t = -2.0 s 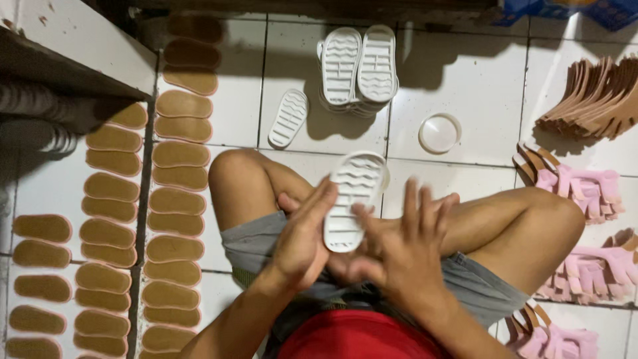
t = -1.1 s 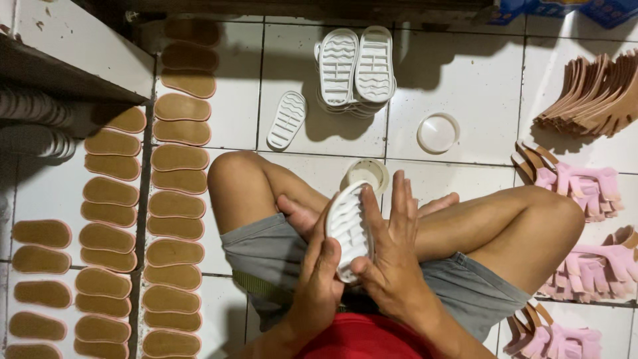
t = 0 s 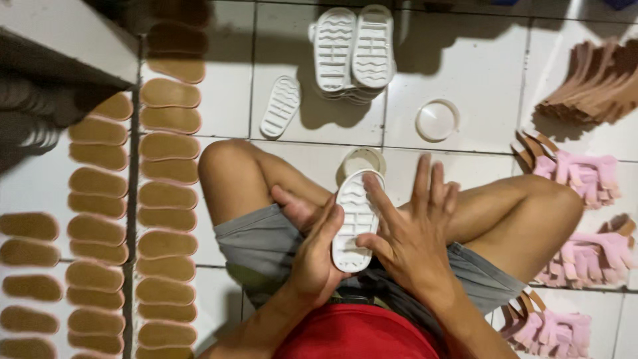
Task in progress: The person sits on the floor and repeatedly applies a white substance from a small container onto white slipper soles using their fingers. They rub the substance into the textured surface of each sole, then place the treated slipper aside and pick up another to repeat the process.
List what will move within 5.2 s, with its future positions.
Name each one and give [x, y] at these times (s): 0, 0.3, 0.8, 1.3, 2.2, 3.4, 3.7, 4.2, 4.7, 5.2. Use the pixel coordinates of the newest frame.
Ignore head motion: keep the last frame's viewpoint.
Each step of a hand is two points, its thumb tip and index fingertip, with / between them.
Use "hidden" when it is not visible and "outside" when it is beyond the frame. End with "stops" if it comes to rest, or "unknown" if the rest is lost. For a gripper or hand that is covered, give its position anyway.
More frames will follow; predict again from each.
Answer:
white slipper sole: [356, 220] [329, 194] [356, 124] [353, 24] stops
white slipper sole: [280, 107] [280, 107] [280, 107] [280, 107] [317, 163] [279, 155] [288, 176] [361, 235] [355, 196] [335, 183]
left hand: [332, 202]/[358, 180] [296, 177]/[341, 175] [314, 105]/[313, 82] outside [322, 177]/[325, 143] [284, 164]/[271, 134] [278, 174]/[283, 148] [361, 246]/[364, 201] [359, 216]/[353, 170] [345, 197]/[325, 161]
right hand: [346, 245]/[361, 187] [353, 296]/[347, 227] [415, 131]/[419, 103] [395, 8]/outside [375, 195]/[382, 183] [359, 198]/[367, 172] [364, 193]/[370, 164] [398, 267]/[391, 203] [387, 287]/[380, 233] [381, 273]/[358, 225]

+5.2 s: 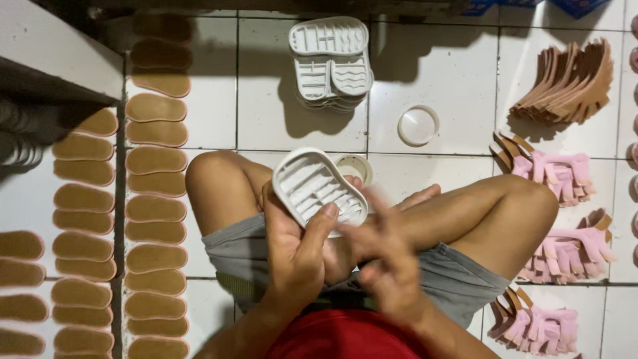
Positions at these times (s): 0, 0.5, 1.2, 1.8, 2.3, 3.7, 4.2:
white slipper sole: [319, 191] [321, 213] [336, 231] [339, 238] [342, 231] [333, 74] [333, 74]
left hand: [328, 205]/[308, 171] [301, 201]/[327, 177] [320, 205]/[340, 183] [321, 242]/[327, 200] [317, 205]/[349, 191] [128, 155]/[145, 172] outside
right hand: [364, 277]/[342, 231] [324, 296]/[320, 234] [329, 262]/[340, 195] [342, 262]/[345, 200] [412, 213]/[397, 172] [380, 158]/[399, 132] [386, 141]/[409, 117]

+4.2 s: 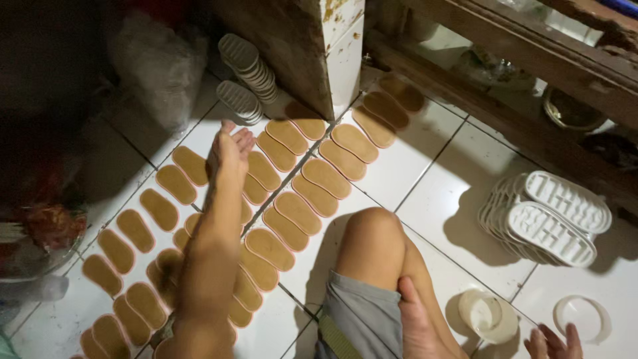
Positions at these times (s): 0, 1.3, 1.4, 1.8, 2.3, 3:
white slipper sole: [238, 100] [438, 206] [437, 208] [442, 272] [493, 349] outside
left hand: [223, 111]/[235, 115] [429, 208]/[422, 198] [429, 206]/[421, 198] [433, 284]/[443, 256] outside/[500, 328] outside
right hand: [536, 309]/[576, 305] [491, 340]/[513, 321] [476, 340]/[500, 314] [467, 330]/[489, 303] outside outside

